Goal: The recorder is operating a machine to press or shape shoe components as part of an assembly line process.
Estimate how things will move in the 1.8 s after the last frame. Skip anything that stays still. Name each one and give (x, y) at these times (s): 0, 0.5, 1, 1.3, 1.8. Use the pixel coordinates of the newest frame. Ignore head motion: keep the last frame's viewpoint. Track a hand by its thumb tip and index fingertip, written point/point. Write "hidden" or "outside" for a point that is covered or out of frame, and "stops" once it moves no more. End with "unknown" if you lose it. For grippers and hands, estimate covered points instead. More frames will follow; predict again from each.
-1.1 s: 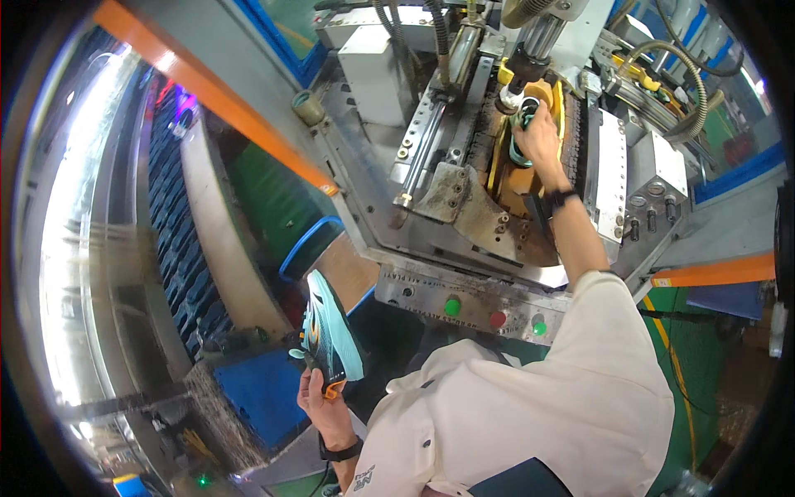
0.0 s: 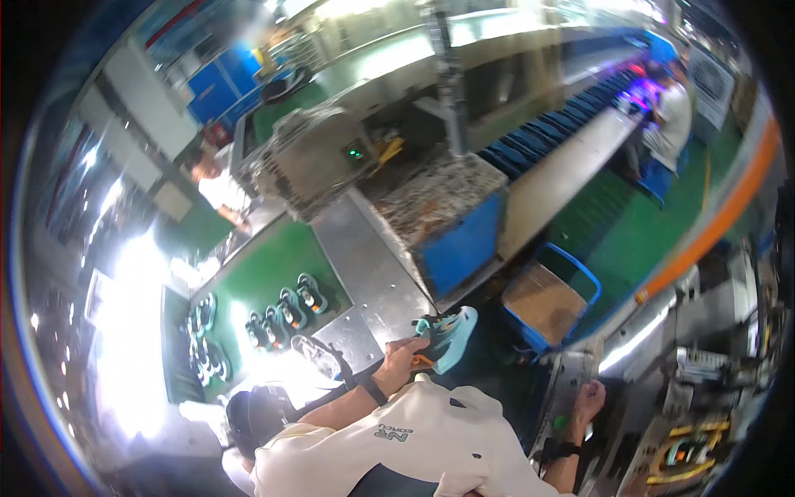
turquoise and black sneaker: (445, 339) (316, 267) (296, 263) (296, 263) hidden
left hand: (420, 339)/(424, 339) (326, 282)/(328, 285) (237, 202)/(235, 203) (242, 108)/(232, 106) (273, 94)/(263, 99)
right hand: (583, 385)/(591, 381) (523, 171)/(528, 169) (514, 170)/(524, 182) (506, 174)/(515, 184) (483, 169)/(490, 178)

